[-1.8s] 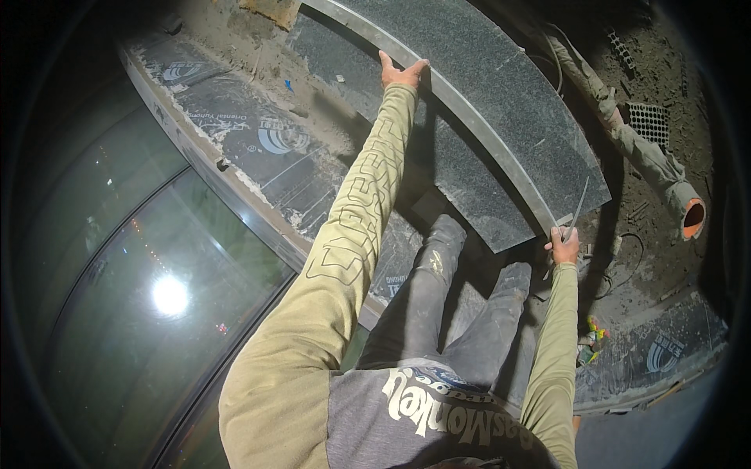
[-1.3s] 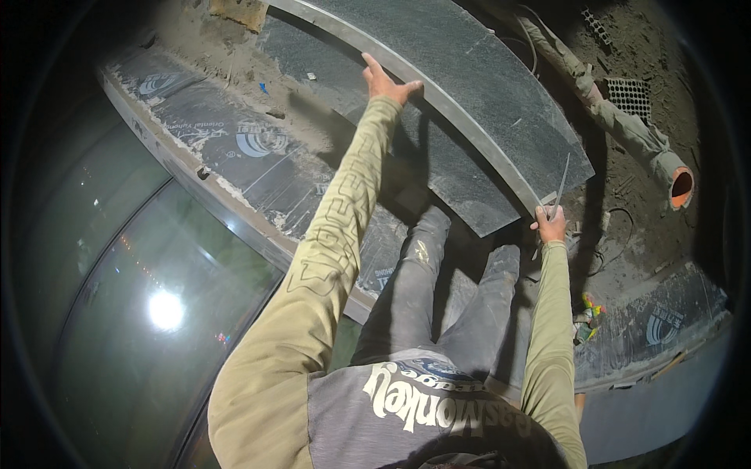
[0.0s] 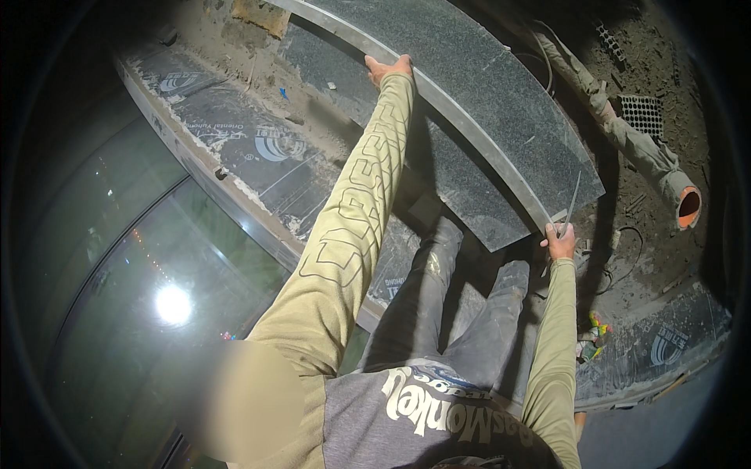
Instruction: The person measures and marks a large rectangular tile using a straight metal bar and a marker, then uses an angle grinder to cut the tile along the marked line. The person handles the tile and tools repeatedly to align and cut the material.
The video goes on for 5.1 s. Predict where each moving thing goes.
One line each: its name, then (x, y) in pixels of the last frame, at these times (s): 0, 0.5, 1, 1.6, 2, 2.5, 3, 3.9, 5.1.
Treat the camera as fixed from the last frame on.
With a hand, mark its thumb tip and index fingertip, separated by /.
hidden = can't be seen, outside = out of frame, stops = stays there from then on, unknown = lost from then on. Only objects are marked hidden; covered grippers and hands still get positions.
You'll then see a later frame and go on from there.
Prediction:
long straight metal bar: (441, 102) (440, 101) (444, 108) (469, 126) (468, 125) (464, 118) (466, 129) (470, 130) (472, 133)
thin pointed gray marking tool: (571, 208) (571, 206) (569, 202) (574, 205) (561, 199) stops
left hand: (408, 62)/(365, 59) (408, 62)/(365, 58) (473, 135)/(422, 83) (495, 156)/(441, 96) (496, 156)/(442, 96) (496, 157)/(442, 98) (491, 156)/(437, 96) stops
right hand: (549, 224)/(556, 226) (549, 223)/(556, 226) (546, 223)/(554, 223) (560, 225)/(576, 225) (542, 224)/(556, 221) (549, 221)/(561, 216) (541, 222)/(556, 220) stops

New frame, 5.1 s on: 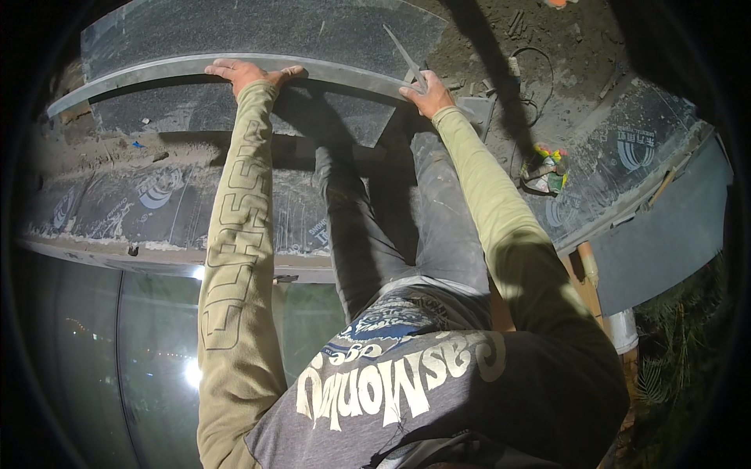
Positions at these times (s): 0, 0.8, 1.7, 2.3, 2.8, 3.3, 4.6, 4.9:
long straight metal bar: (270, 63) (267, 64) (267, 64) (239, 67) (238, 59) (236, 60) (231, 62) (239, 58)
left hand: (298, 69)/(214, 62) (296, 70)/(211, 63) (298, 69)/(215, 63) (280, 61)/(208, 69) (192, 52)/(169, 81) (190, 53)/(165, 81) (191, 51)/(167, 82) (249, 56)/(186, 74)

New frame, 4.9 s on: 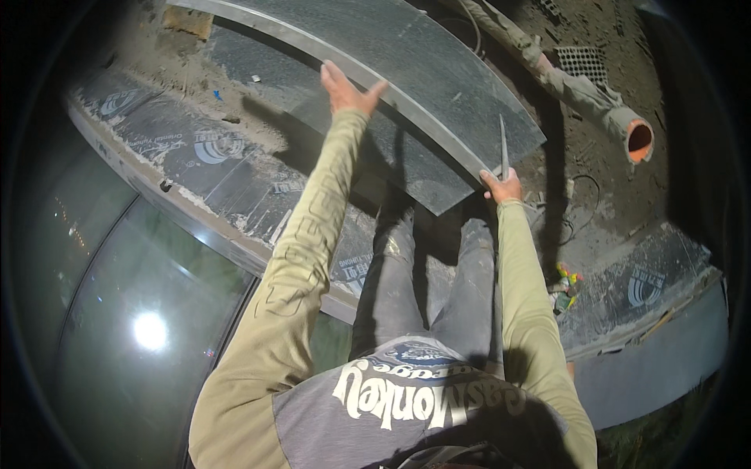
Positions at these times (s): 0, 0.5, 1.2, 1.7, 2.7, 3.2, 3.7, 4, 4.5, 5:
long straight metal bar: (366, 77) (388, 89) (370, 83) (374, 85) (383, 90) (376, 92) (405, 99) (405, 102) (386, 92) (384, 92)
thin pointed gray marking tool: (505, 150) (503, 150) (374, 65) (341, 53) (442, 112) (333, 47) (449, 123) (547, 235) (405, 96) (366, 66)
left hand: (389, 84)/(327, 62) (437, 130)/(377, 83) (432, 108)/(387, 81) unknown
right hand: (482, 172)/(498, 173) (486, 172)/(509, 170) (391, 85)/(401, 76) (366, 73)/(372, 65) (463, 138)/(470, 132) (359, 68)/(365, 59) (467, 144)/(470, 138) (549, 245)/(553, 244) (427, 116)/(436, 113) (395, 95)/(400, 87)

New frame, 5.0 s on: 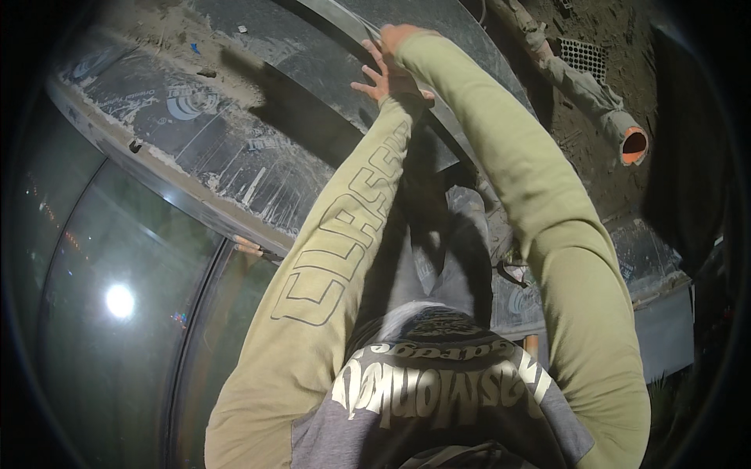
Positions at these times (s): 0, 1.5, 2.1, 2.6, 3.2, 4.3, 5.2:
long straight metal bar: (378, 53) (352, 33) (427, 10) (582, 116) (624, 135) hidden hidden
thin pointed gray marking tool: (365, 25) (482, 240) (477, 245) hidden hidden hidden (651, 252)
left hand: (425, 90)/(386, 48) (417, 110)/(388, 90) (462, 80)/(437, 47) (597, 215)/(594, 192) (612, 225)/(606, 179) (364, 266)/(361, 256) (483, 174)/(504, 155)
right hand: (392, 57)/(397, 49) (464, 267)/(483, 260) (449, 279)/(474, 271) (482, 306)/(484, 301) (517, 314)/(536, 307) (602, 151)/(607, 155) (653, 239)/(653, 218)

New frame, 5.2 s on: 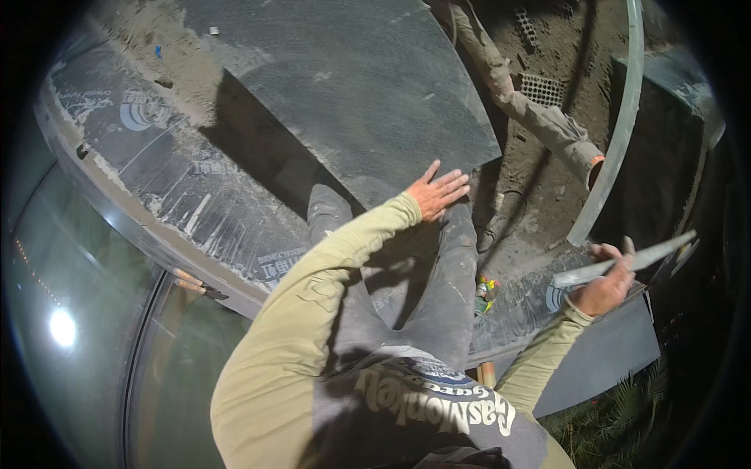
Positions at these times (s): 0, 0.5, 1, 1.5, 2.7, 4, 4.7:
thin pointed gray marking tool: (622, 261) (415, 197) (401, 188) (368, 199) (462, 257) hidden hidden
left hand: (441, 204)/(465, 184) outside (332, 14)/outside outside (449, 316)/(446, 294) (277, 297)/(281, 292) (300, 252)/(305, 223)
right hand: (623, 250)/(620, 232) (412, 221)/(407, 222) (418, 225)/(414, 228) (381, 234)/(380, 240) (469, 300)/(466, 289) (482, 307)/(478, 300) (400, 327)/(398, 322)

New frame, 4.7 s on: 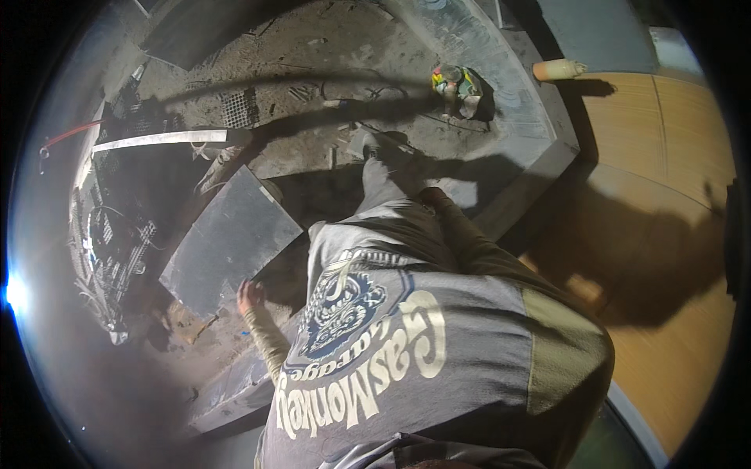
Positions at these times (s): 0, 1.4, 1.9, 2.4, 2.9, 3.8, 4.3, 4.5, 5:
corded angle grinder: (452, 91) (452, 91) (443, 103) (364, 143) (315, 261) (279, 344) (279, 291) (273, 277) (256, 313)
left hand: (246, 287)/(243, 280) (361, 172)/(360, 167) (380, 174)/(377, 173) (376, 141)/(380, 137) (307, 258)/(306, 244) (273, 338)/(270, 327) (272, 289)/(270, 268) (267, 279)/(262, 255) (249, 311)/(246, 294)
right hand: (417, 201)/(418, 201) (444, 119)/(451, 117) (437, 109)/(443, 106) (397, 153)/(387, 137) (426, 72)/(430, 70) outside/(427, 8) unknown

